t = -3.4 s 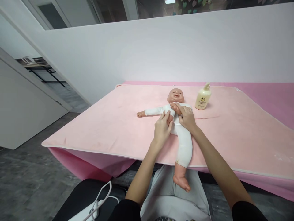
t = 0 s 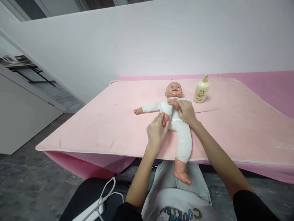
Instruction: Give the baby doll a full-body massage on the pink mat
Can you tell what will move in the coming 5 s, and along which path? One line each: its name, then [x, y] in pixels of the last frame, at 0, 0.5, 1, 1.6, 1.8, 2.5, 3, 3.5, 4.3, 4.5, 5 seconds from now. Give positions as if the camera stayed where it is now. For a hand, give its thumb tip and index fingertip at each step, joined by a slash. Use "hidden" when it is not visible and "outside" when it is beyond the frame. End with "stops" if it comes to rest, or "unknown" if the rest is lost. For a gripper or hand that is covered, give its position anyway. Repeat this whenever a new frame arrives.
left hand: [166, 121]/[164, 113] [171, 167]/[168, 151] [168, 117]/[165, 109] [157, 148]/[155, 136] [168, 120]/[167, 113] [164, 129]/[162, 119] [164, 150]/[162, 137] [167, 121]/[166, 114] [166, 131]/[166, 122] [160, 154]/[161, 138] [167, 123]/[167, 115]
right hand: [181, 109]/[177, 97] [199, 101]/[205, 97] [187, 104]/[188, 95] [182, 111]/[174, 105] [192, 104]/[192, 96] [193, 105]/[193, 99] [182, 111]/[178, 108] [196, 103]/[198, 96] [188, 105]/[185, 99] [181, 112]/[175, 108] [196, 104]/[200, 95]

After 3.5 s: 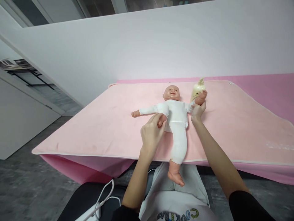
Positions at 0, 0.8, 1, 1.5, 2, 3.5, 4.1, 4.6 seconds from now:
left hand: [163, 123]/[163, 116] [162, 133]/[162, 124] [156, 155]/[157, 140] [163, 125]/[163, 117] [158, 116]/[157, 112] [160, 161]/[160, 150] [154, 117]/[155, 124] [147, 105]/[143, 102]
right hand: [192, 106]/[195, 99] [184, 108]/[182, 101] [178, 114]/[172, 110] [193, 106]/[196, 97] [187, 108]/[185, 99] [195, 110]/[197, 107] [169, 173]/[183, 158] [204, 163]/[218, 157]

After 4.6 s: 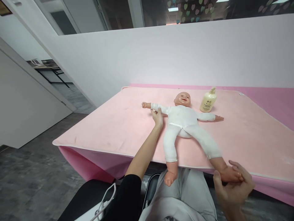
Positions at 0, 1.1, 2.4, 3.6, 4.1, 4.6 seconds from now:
left hand: [160, 108]/[155, 105] [169, 115]/[172, 107] [163, 111]/[159, 106] [167, 111]/[166, 109] [170, 116]/[172, 108] [165, 110]/[154, 105]
right hand: [218, 169]/[232, 164] [197, 117]/[198, 108] [204, 141]/[210, 139] [206, 133]/[215, 128] [201, 117]/[202, 113] [211, 154]/[223, 152]

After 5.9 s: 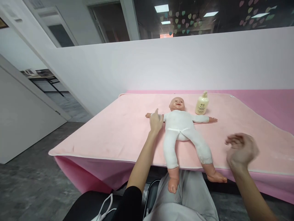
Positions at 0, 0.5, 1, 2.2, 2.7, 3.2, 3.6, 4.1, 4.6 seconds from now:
left hand: [162, 115]/[158, 109] [172, 120]/[171, 114] [172, 119]/[172, 114] [147, 113]/[151, 117] [151, 115]/[144, 114] [150, 113]/[151, 113] stops
right hand: [239, 138]/[234, 138] [191, 119]/[187, 119] [191, 113]/[186, 114] [217, 114]/[216, 117] [212, 114]/[214, 115] [218, 114]/[213, 115] [212, 111]/[210, 114] [208, 112]/[210, 114] [211, 111]/[211, 114]

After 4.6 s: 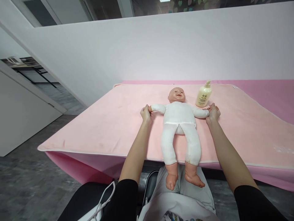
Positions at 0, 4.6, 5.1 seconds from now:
left hand: [147, 104]/[148, 107] [176, 111]/[182, 113] [166, 108]/[166, 101]

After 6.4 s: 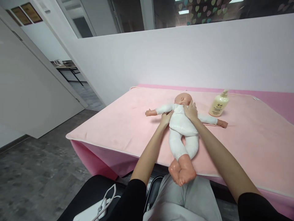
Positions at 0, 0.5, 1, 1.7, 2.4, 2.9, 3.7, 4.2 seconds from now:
baby doll with white cloth body: [182, 122] [184, 122] [189, 120] [186, 118] [187, 118] [186, 118] stops
right hand: [185, 104]/[190, 101] [187, 153]/[183, 146] [206, 143]/[202, 140] [191, 129]/[189, 118] [192, 123]/[189, 120] [193, 117]/[191, 112] [189, 117]/[186, 116] [187, 112]/[185, 111]

